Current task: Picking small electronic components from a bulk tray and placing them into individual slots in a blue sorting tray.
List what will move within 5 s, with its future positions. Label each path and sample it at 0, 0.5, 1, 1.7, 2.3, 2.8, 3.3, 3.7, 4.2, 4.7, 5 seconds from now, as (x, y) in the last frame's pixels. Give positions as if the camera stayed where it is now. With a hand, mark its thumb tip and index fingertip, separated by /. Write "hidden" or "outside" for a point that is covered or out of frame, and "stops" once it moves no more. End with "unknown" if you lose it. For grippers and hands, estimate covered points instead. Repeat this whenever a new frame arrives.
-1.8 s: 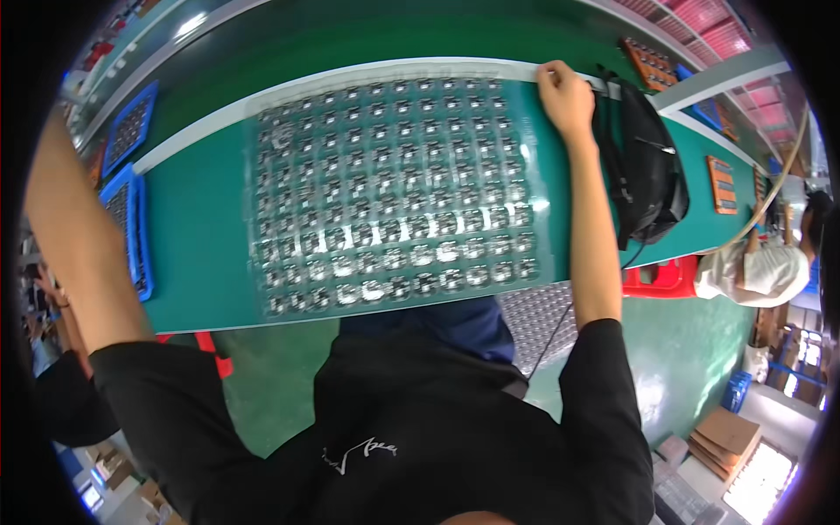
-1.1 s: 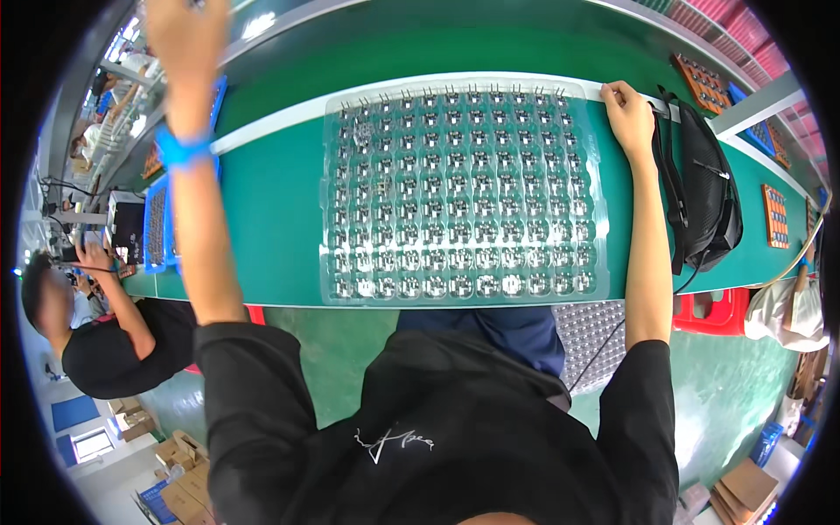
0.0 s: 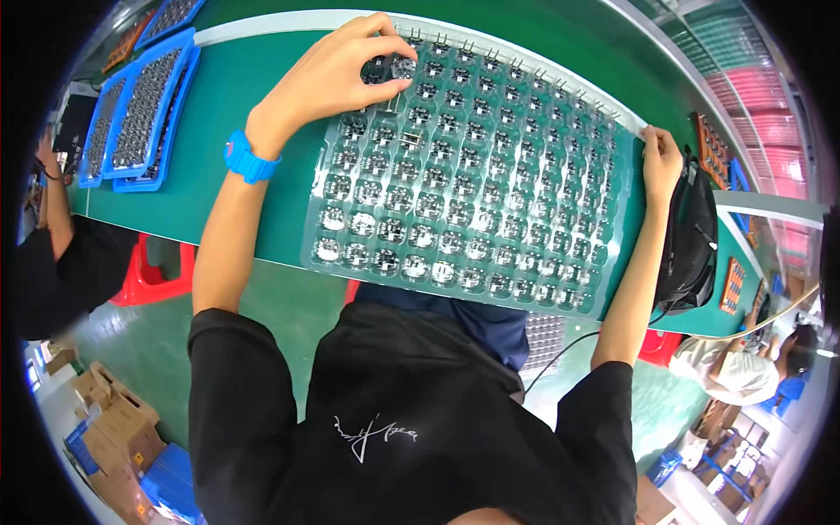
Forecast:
clear plastic bulk tray of components: (475, 171) (475, 171) (475, 171) (475, 171) (475, 171) (475, 171) (475, 171) (474, 174) (506, 190) stops
small round circuit board with pins: (403, 68) (377, 31) outside (345, 12) (335, 14) (341, 18) (328, 40) hidden hidden hidden (625, 162)
small round circuit board with pins: hidden (400, 65) (400, 65) (400, 65) (402, 60) (598, 88) (636, 191) (637, 179) (637, 190) (641, 193) (643, 194)
small round circuit board with pins: (411, 139) (411, 139) (427, 145) (620, 104) hidden hidden hidden hidden (641, 196) (623, 180) (622, 179)
left hand: (402, 80)/(408, 57) (361, 2)/(374, 5) outside outside outside/(361, 1) (330, 2)/outside (331, 12)/(354, 27) (303, 71)/(296, 98) (614, 159)/(593, 159) (634, 162)/(622, 146) (632, 154)/(622, 139)
right hand: (650, 126)/(645, 129) (460, 151)/(447, 128) (427, 146)/(429, 140) (633, 91)/(612, 74) (408, 59)/(430, 61) (603, 91)/(604, 101) (636, 175)/(643, 190) (595, 186)/(596, 198) (638, 191)/(641, 187) (632, 176)/(628, 180) (633, 180)/(629, 181)

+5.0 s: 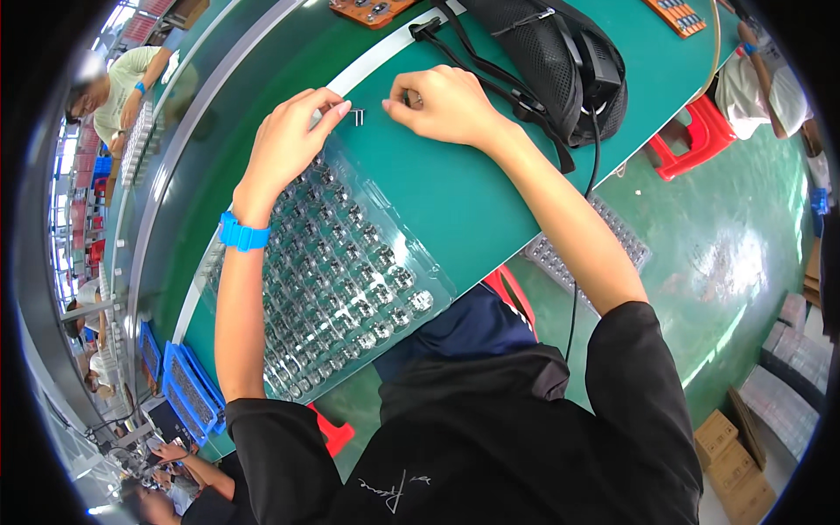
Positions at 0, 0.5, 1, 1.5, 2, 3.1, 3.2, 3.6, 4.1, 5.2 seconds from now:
blue sorting tray with gray housings: outside outside outside outside outside outside outside outside outside (321, 243)
small round circuit board with pins: (354, 117) (364, 117) (373, 118) stops
small round circuit board with pins: (411, 98) (420, 87) (428, 77) (437, 66) (433, 70) hidden hidden hidden hidden (455, 80)
left hand: (348, 104)/(339, 104) (393, 98)/(369, 102) (366, 79)/(367, 83) (354, 111)/(365, 94) (356, 112)/(358, 93) (376, 12)/(371, 17) outside outside outside (261, 295)/(251, 272)
right hand: (389, 103)/(401, 101) (409, 92)/(404, 84) (410, 65)/(417, 63) (414, 55)/(424, 55) (430, 64)/(444, 58) (417, 90)/(426, 87) (415, 94)/(424, 92) (410, 99)/(421, 96) (417, 95)/(427, 94) (445, 79)/(452, 74)

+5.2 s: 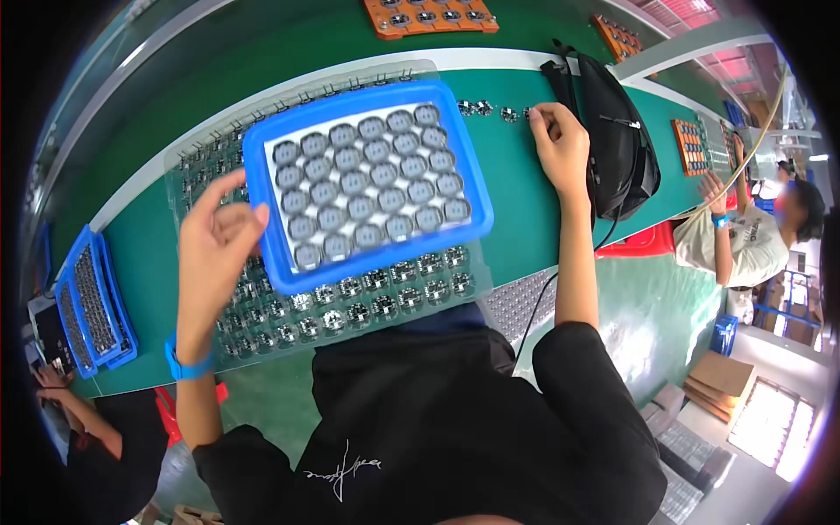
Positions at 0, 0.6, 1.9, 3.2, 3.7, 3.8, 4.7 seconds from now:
blue sorting tray with gray housings: (367, 184) (366, 240) stops
small round circuit board with pins: (483, 108) (483, 108) (342, 193) (313, 200) (318, 207) stops
small round circuit board with pins: (465, 108) (465, 108) (289, 211) (289, 210) (288, 219) stops
small round circuit board with pins: (509, 114) (509, 114) (509, 114) (509, 114) (509, 114) (509, 114) (289, 239)
small round circuit board with pins: (529, 114) (517, 111) (509, 112) (509, 112) (509, 112) (509, 112) (335, 227)
left hand: (265, 208)/(253, 175) (263, 221)/(256, 188) (273, 225)/(272, 214) (279, 220)/(278, 207) (442, 86)/(431, 75) (460, 84)/(450, 75) (277, 255)/(274, 241)
right hand: (532, 112)/(536, 111) (523, 114)/(527, 110) (366, 200)/(354, 189) (327, 207)/(318, 199) (326, 220)/(325, 197) (389, 202)/(390, 180) (355, 234)/(347, 220)

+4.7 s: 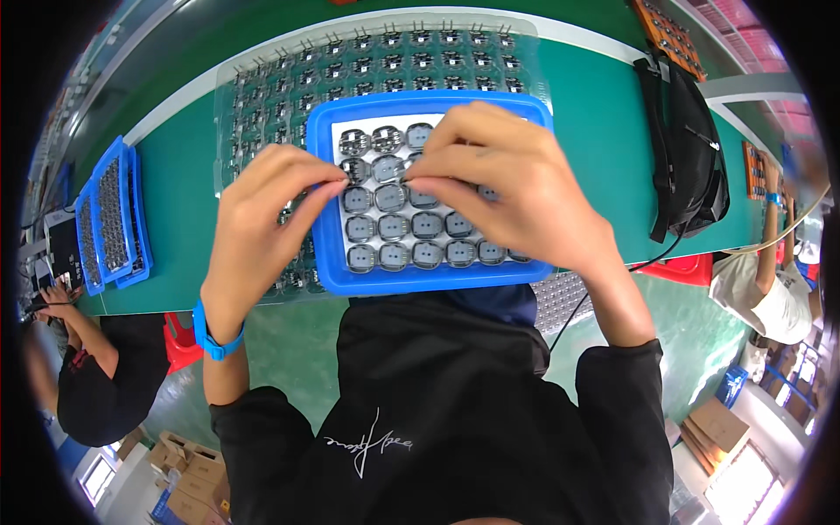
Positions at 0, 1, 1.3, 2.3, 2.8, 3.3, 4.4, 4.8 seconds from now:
clear plastic bulk tray of components: (381, 147) (381, 147) (381, 147) (381, 147) (381, 147) (376, 147) (329, 179) (356, 144)
blue sorting tray with gray housings: (430, 192) (430, 192) (430, 192) (430, 192) (430, 192) (451, 202) (468, 203) (457, 199)
small round circuit board with pins: (354, 171) (358, 169) (360, 170) (371, 178) stops
small round circuit board with pins: (411, 168) (386, 169) (384, 168) (406, 173) stops
left hand: (333, 189)/(333, 172) (346, 192)/(349, 175) (346, 185)/(348, 169) (440, 32)/(436, 16) (216, 173)/(213, 166) (234, 263)/(226, 246) (244, 72)/(260, 54) outside
right hand: (431, 180)/(427, 162) (401, 187)/(399, 173) (396, 187)/(395, 172) (516, 38)/(517, 20) (560, 112)/(575, 121) (565, 180)/(574, 201) (598, 211)/(593, 226) (574, 202)/(574, 218)

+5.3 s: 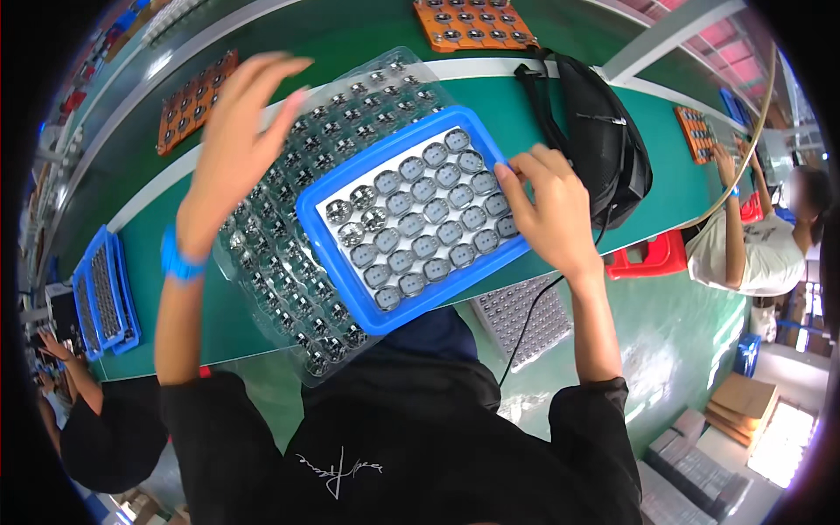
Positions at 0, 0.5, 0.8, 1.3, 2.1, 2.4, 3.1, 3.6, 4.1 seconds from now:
clear plastic bulk tray of components: (354, 210) (361, 220) (377, 206) stops
blue sorting tray with gray housings: (417, 218) (423, 231) (417, 241) stops
small round circuit board with pins: hidden hidden hidden (443, 93) (352, 268) (353, 256) stops
small round circuit board with pins: hidden hidden hidden (471, 90) (401, 247) (377, 252) (377, 249) (373, 247) (380, 248)
left hand: (301, 96)/(301, 74) (247, 266)/(240, 282) (237, 224)/(225, 233) (448, 91)/(435, 76) (339, 282)/(339, 270) (343, 273)/(344, 261) (339, 277)/(344, 262) (338, 268)/(342, 255) (370, 129)/(360, 116)
right hand: (506, 171)/(519, 174) (505, 182)/(518, 159) (523, 218)/(531, 186) (469, 96)/(464, 83) (425, 256)/(418, 243) (397, 262)/(393, 250) (393, 265)/(393, 255) (385, 261)/(389, 252) (427, 96)/(432, 84)

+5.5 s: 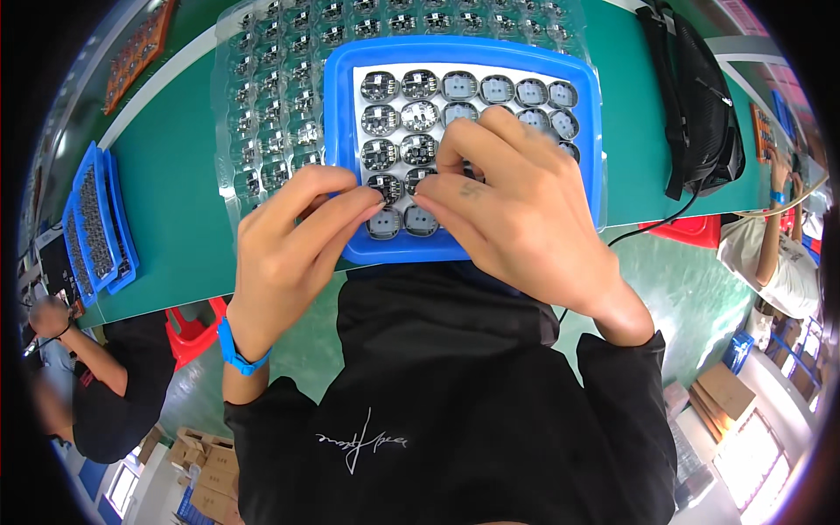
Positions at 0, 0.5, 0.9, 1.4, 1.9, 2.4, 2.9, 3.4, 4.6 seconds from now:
small round circuit board with pins: (420, 181) (422, 180) (420, 181) (426, 183) (431, 270) (469, 268) (481, 280) (454, 275) (469, 286)
gray plastic housing: (420, 184) (420, 184) (420, 184) (421, 185) (421, 244) (468, 260) (478, 270) (456, 270) (473, 277)
left hand: (362, 210)/(367, 194) (355, 227)/(371, 196) (366, 218)/(370, 195) (337, 213)/(341, 187) (412, 269)/(421, 230) (446, 278)/(456, 252) (461, 282)/(466, 263) (471, 317)/(452, 280) (463, 305)/(448, 287)
right hand: (437, 203)/(437, 189) (438, 204)/(436, 189) (441, 201)/(442, 190) (443, 209)/(444, 194) (441, 289)/(434, 245) (464, 307)/(455, 226) (483, 310)/(464, 240) (464, 309)/(443, 242) (480, 325)/(464, 251)

